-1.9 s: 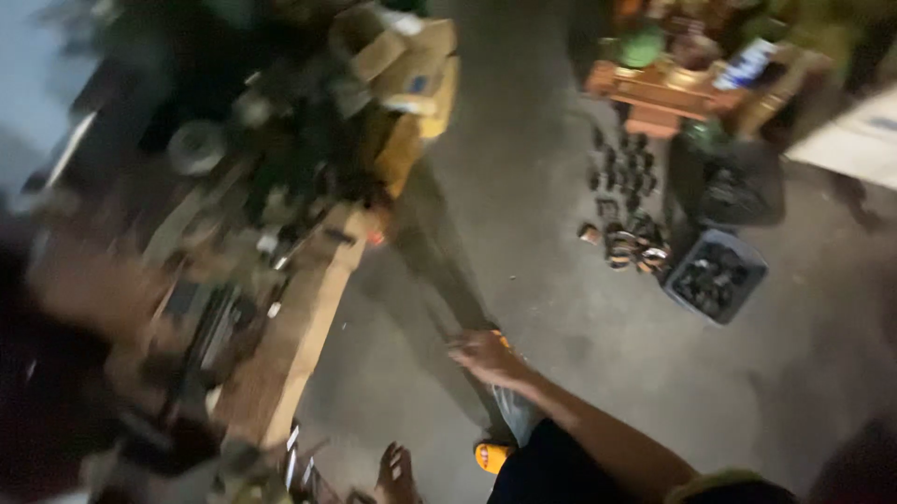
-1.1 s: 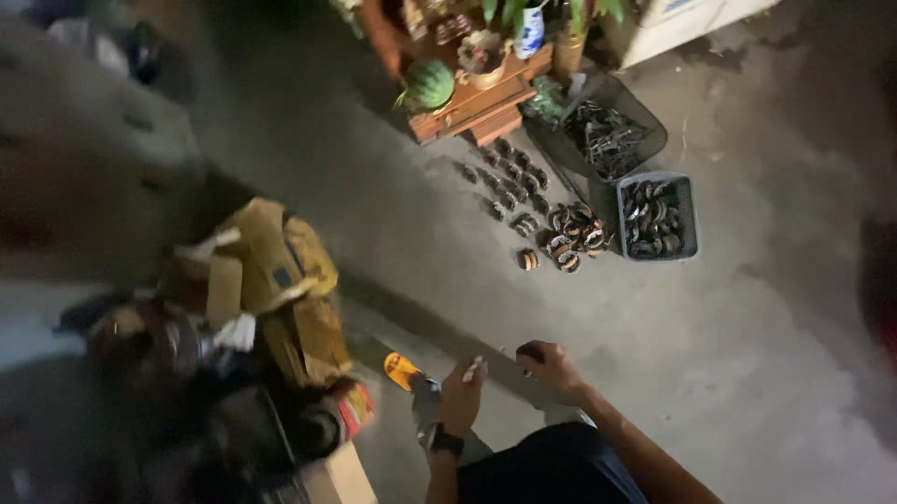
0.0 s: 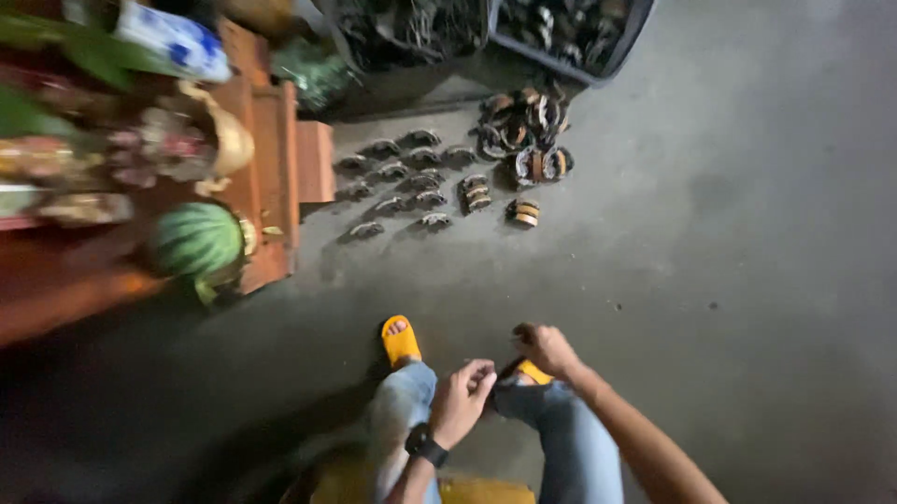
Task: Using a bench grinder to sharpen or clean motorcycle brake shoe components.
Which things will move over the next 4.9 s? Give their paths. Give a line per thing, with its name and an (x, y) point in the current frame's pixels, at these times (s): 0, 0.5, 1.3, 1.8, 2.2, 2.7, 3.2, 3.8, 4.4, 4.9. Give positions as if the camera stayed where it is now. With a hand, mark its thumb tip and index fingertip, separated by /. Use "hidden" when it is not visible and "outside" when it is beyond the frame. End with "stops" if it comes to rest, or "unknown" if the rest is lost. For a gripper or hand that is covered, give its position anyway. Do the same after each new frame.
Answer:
stack of curved brake shoes: (524, 214) (524, 214) (494, 261) (477, 272) (479, 277) (462, 265) outside hidden hidden hidden
single curved brake shoe: hidden (534, 209) (503, 259) (490, 271) (491, 277) (478, 264) outside hidden outside hidden
left hand: (491, 375)/(489, 367) (468, 266)/(471, 265) (493, 264)/(498, 261) (482, 279)/(485, 272) (485, 288)/(486, 279) (471, 253)/(475, 255) (582, 486)/(634, 486) outside unknown
right hand: (520, 345)/(519, 336) (546, 252)/(547, 239) (491, 268)/(510, 259) (489, 284)/(493, 271) (490, 290)/(496, 273) (487, 258)/(481, 254) outside unknown

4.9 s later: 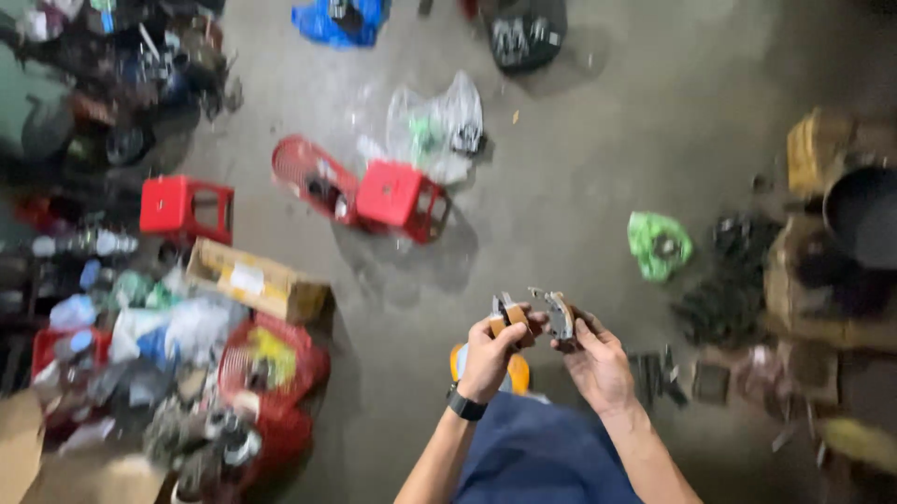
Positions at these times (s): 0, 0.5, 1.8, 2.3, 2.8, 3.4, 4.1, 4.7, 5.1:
stack of curved brake shoes: (510, 319) outside outside outside outside outside outside outside outside
single curved brake shoe: (559, 318) outside outside outside outside outside outside outside outside
left hand: (520, 324)/(527, 303) outside outside outside outside outside outside outside outside
right hand: (584, 319)/(566, 304) outside outside outside outside outside outside outside outside

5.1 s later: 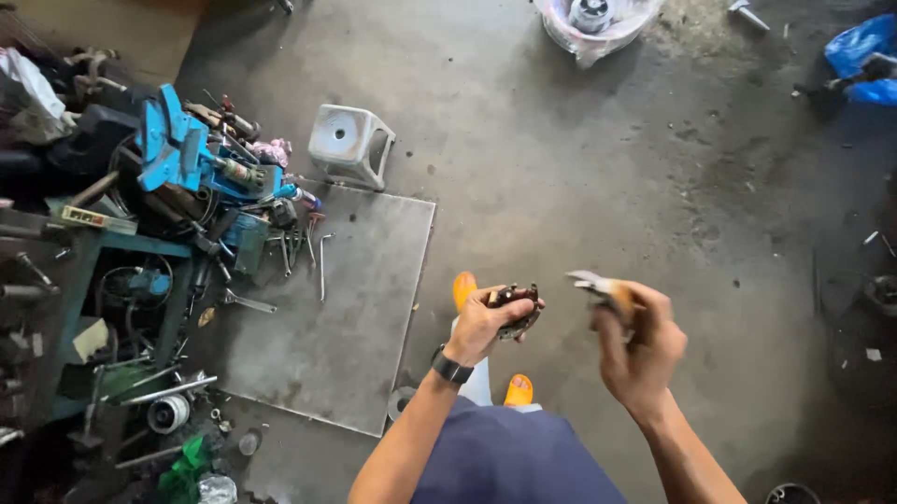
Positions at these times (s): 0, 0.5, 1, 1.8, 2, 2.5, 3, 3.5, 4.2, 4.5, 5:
stack of curved brake shoes: (514, 305) (483, 59) outside outside outside outside outside outside outside outside outside
single curved brake shoe: (603, 293) (525, 31) outside outside outside outside outside outside outside outside outside
left hand: (526, 303)/(534, 297) (492, 54)/(497, 54) outside outside outside outside outside outside outside outside outside
right hand: (583, 306)/(598, 288) (525, 43)/(536, 23) outside outside outside outside outside outside outside outside outside

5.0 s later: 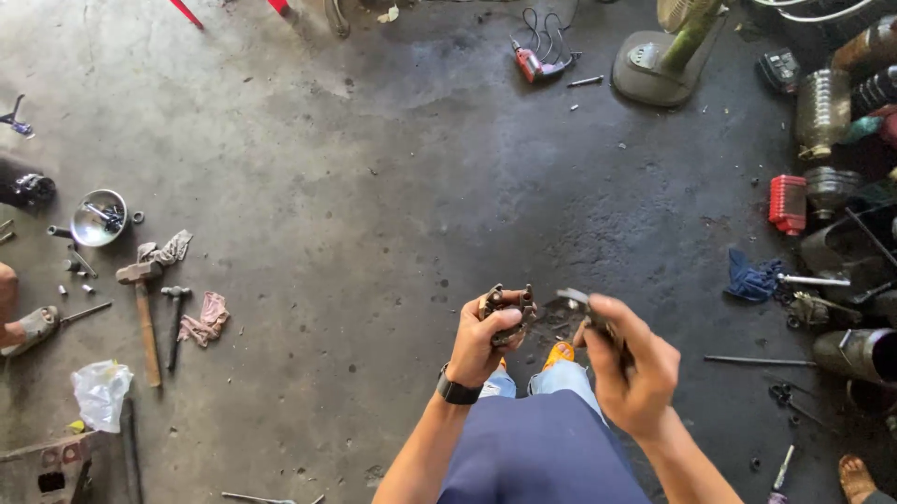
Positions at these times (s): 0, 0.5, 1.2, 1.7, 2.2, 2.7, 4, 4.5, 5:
stack of curved brake shoes: (506, 312) (519, 278) (625, 125) outside outside (601, 135) (343, 167) (279, 165) (225, 163)
single curved brake shoe: (590, 314) (574, 265) (790, 73) outside outside (601, 133) (344, 163) (281, 162) (228, 162)
green electric fan: (670, 42) (670, 42) (670, 42) (670, 42) outside outside outside (343, 1) outside
left hand: (515, 314)/(527, 297) (533, 278)/(540, 266) (636, 134)/(640, 129) outside outside (601, 127)/(587, 125) (336, 159)/(334, 151) unknown
right hand: (579, 321)/(582, 291) (579, 285)/(577, 257) (764, 94)/(781, 61) outside outside outside outside outside outside

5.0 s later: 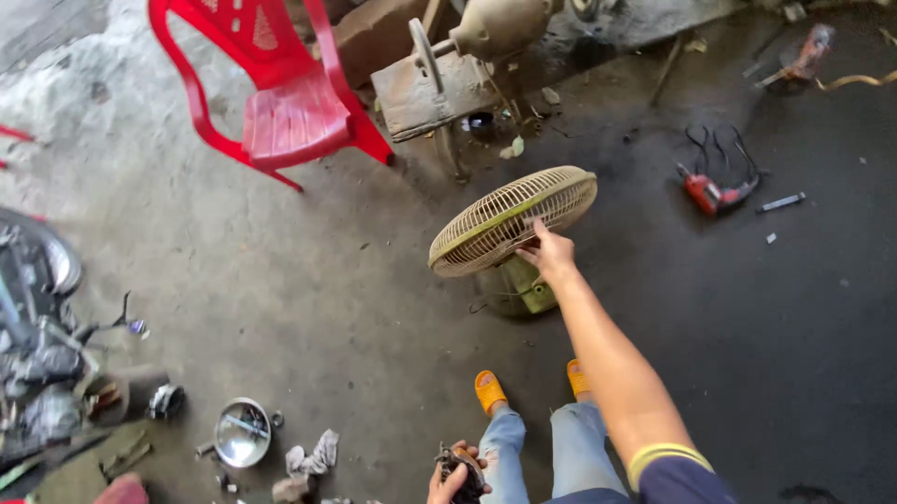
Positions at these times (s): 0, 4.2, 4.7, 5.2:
stack of curved brake shoes: (460, 475) hidden hidden (575, 457)
single curved brake shoe: (462, 472) hidden hidden (576, 454)
black power plug with cord: hidden (642, 158) (642, 216) (856, 207)
right hand: (540, 221)/(532, 224) (628, 175)/(648, 166) (642, 225)/(652, 221) (829, 223)/(823, 230)

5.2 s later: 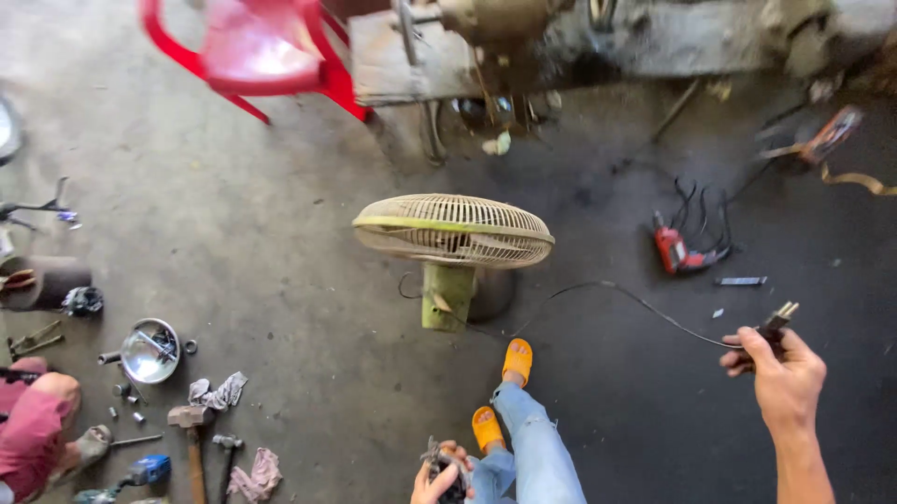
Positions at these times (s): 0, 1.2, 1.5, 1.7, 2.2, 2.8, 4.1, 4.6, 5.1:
stack of curved brake shoes: (443, 473) outside outside outside (615, 462) (610, 306) (658, 276) (545, 375) outside
single curved brake shoe: (446, 470) outside outside outside (617, 459) (612, 305) (661, 274) (546, 372) outside
black power plug with cord: (775, 323) (896, 374) outside (742, 408) outside (850, 169) hidden hidden hidden
left hand: (451, 473)/(450, 447) outside/(513, 478) outside/(669, 488) outside (623, 452)/(609, 435) (620, 304)/(612, 297) (666, 272)/(656, 265) unknown
right hand: (744, 331)/(737, 335) outside (893, 412)/(892, 404) (757, 419)/(744, 408) outside (861, 165)/(871, 164) unknown

